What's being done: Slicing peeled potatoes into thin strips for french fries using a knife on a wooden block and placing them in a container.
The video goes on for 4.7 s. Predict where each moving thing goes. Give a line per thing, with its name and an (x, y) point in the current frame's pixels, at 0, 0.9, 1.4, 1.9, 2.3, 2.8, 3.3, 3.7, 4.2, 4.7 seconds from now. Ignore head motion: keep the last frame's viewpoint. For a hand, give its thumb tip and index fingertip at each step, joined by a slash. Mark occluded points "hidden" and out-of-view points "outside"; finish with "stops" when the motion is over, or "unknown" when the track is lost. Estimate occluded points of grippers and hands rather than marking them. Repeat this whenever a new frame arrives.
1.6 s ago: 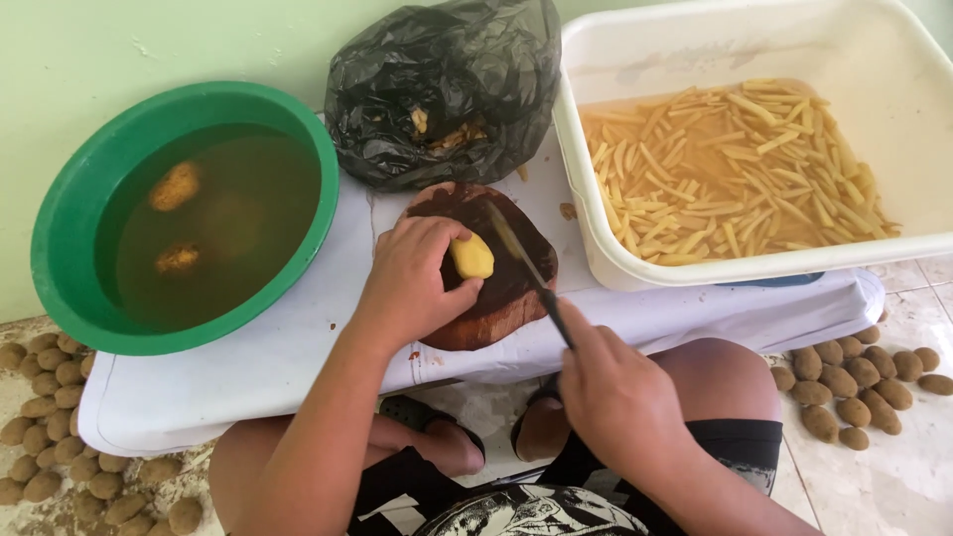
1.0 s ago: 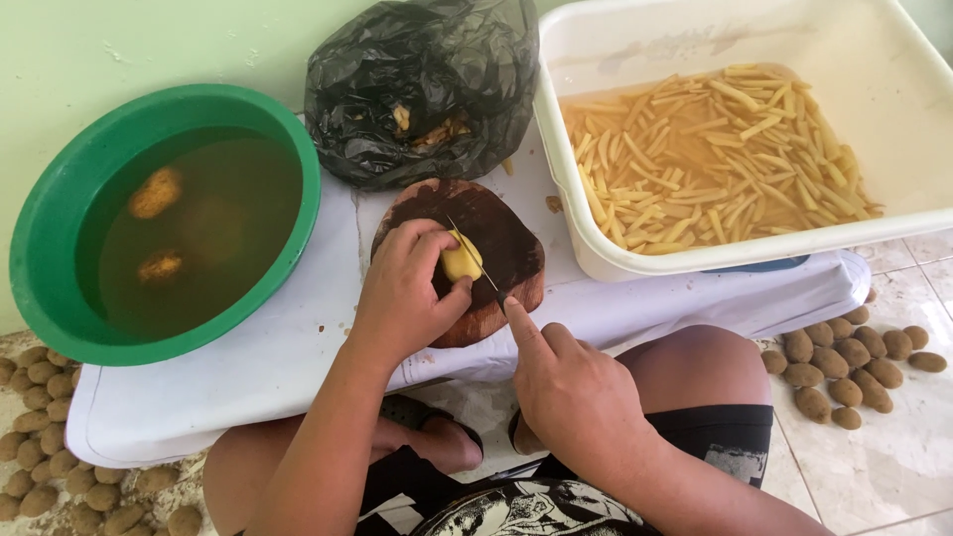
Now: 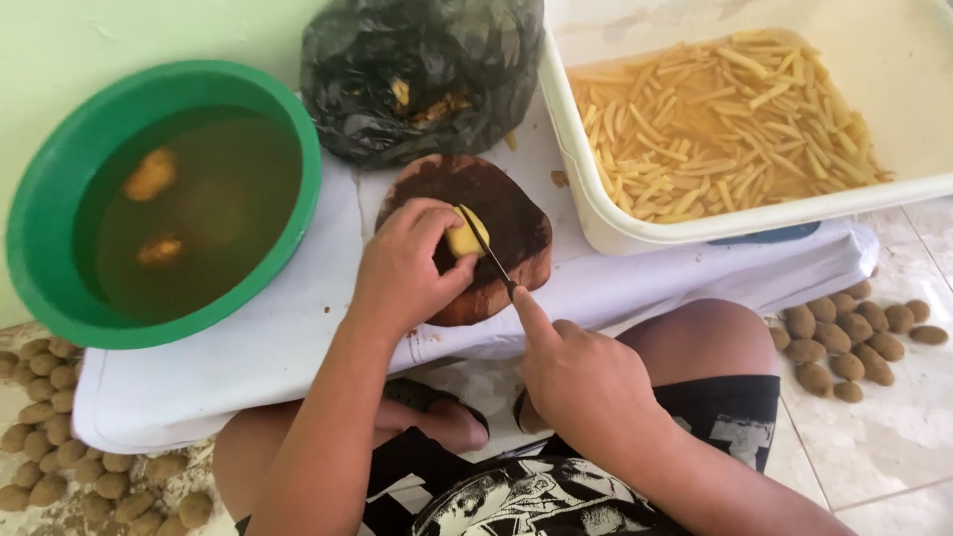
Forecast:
right hand: (537, 357)/(530, 288) (553, 362)/(547, 304) (546, 350)/(542, 291) (534, 360)/(531, 292) (536, 363)/(528, 293) (545, 354)/(516, 291) (545, 337)/(520, 285) (534, 329)/(517, 272) (519, 348)/(515, 280) (519, 361)/(513, 284)

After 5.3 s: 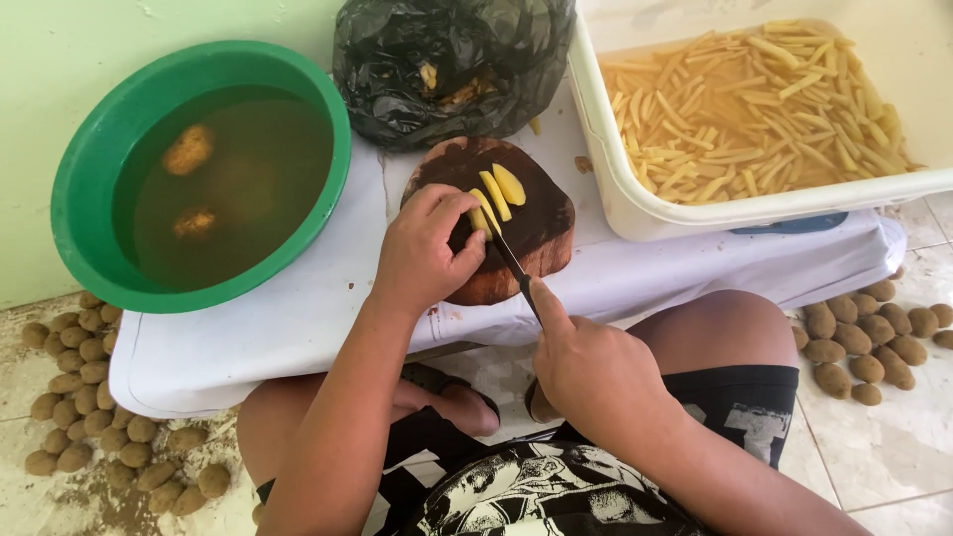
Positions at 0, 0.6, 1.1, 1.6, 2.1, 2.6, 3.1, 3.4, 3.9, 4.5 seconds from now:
black-handled kitchen knife: (511, 261) (513, 261) (509, 256) (506, 251) (482, 243) (484, 251) (493, 259) (502, 275) (485, 253) (484, 264)
peeled yellow potato: (478, 217) (476, 223) (469, 219) (459, 226) (462, 229) (464, 232) (462, 225) stops
left hand: (478, 236)/(475, 205) (475, 245)/(482, 204) (466, 225)/(461, 215) (468, 240)/(452, 219) (462, 244)/(451, 220) (453, 242)/(454, 223) stops
right hand: (549, 344)/(549, 280) (553, 339)/(552, 279) (551, 326)/(543, 275) (545, 325)/(536, 271) (521, 334)/(519, 267) (524, 337)/(515, 269) (533, 341)/(530, 277) (549, 359)/(545, 299) (529, 334)/(524, 273) (537, 353)/(529, 282)

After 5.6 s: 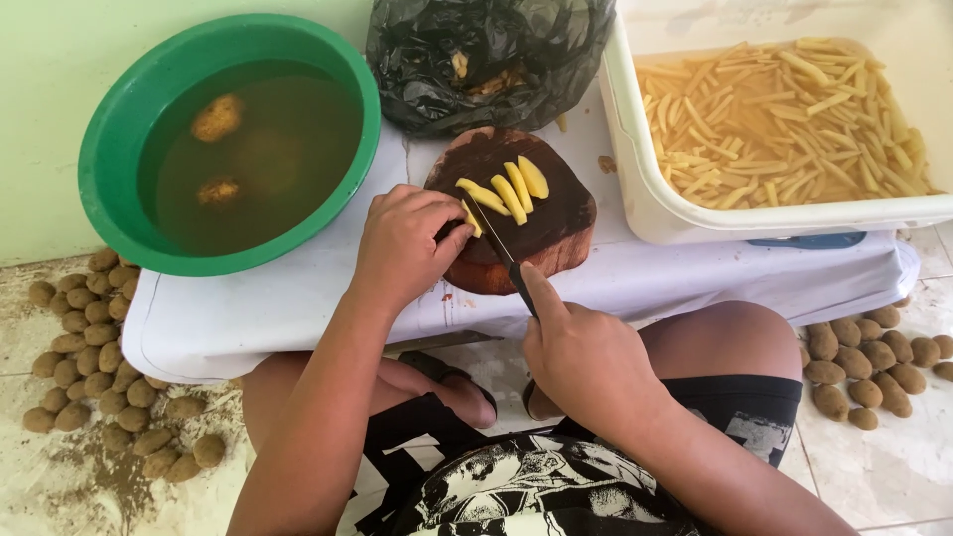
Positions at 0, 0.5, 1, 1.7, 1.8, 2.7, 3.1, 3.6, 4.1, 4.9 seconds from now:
black-handled kitchen knife: (500, 250) (489, 247) (521, 279) (533, 256) (531, 258) (498, 245) (500, 247) (492, 246) (510, 255) (493, 251)
peeled yellow potato: (471, 219) (473, 224) (469, 224) (486, 207) (487, 204) (469, 225) stops
left hand: (465, 231)/(462, 217) (470, 224)/(463, 218) (465, 234)/(464, 206) (459, 196)/(477, 177) (461, 186)/(469, 182) (470, 242)/(455, 216) (478, 242)/(463, 213) stops
right hand: (539, 326)/(537, 265) (539, 327)/(516, 269) (569, 356)/(564, 291) (603, 339)/(577, 284) (601, 338)/(574, 284) (545, 317)/(534, 265) (544, 317)/(527, 267) (539, 322)/(519, 267) (552, 329)/(539, 277) (538, 327)/(521, 270)

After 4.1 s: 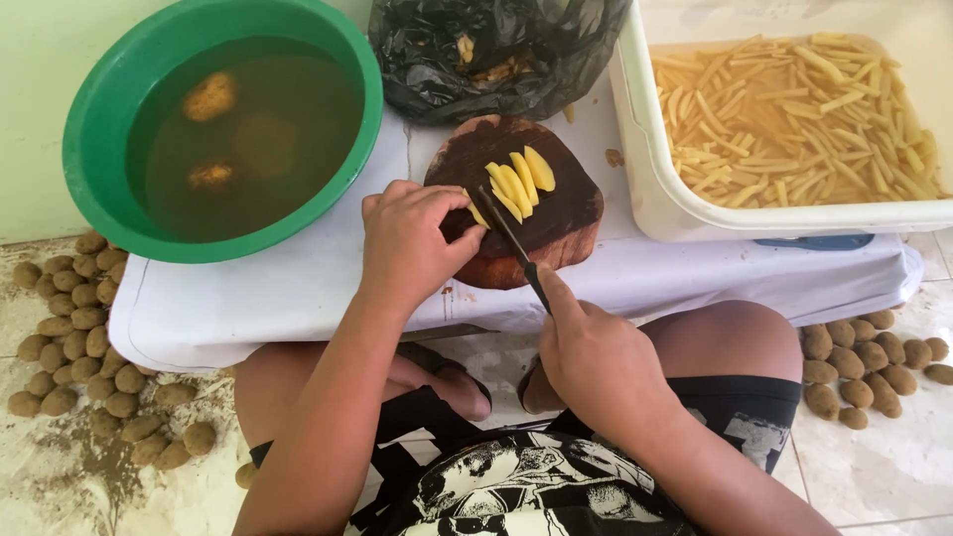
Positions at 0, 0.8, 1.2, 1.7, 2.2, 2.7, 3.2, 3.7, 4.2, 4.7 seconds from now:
black-handled kitchen knife: (515, 247) (498, 243) (506, 246) (532, 243) (587, 211) (583, 216) (569, 236) (519, 235) (491, 234) (493, 239)
peeled yellow potato: (476, 210) (472, 209) (477, 204) (488, 213) (518, 193) stops
left hand: (482, 229)/(468, 203) (481, 228)/(467, 210) (474, 227)/(468, 210) (472, 204)/(478, 201) (504, 209)/(502, 205) (496, 176)/(496, 182) (463, 144)/(463, 142) (461, 212)/(471, 213) (473, 232)/(466, 215) (471, 228)/(469, 208)
right hand: (556, 324)/(544, 270) (542, 321)/(526, 263) (548, 328)/(540, 263) (585, 322)/(557, 266) (641, 304)/(625, 246) (636, 301)/(622, 248) (620, 312)/(605, 253) (561, 301)/(548, 252) (533, 312)/(526, 260) (537, 350)/(525, 264)

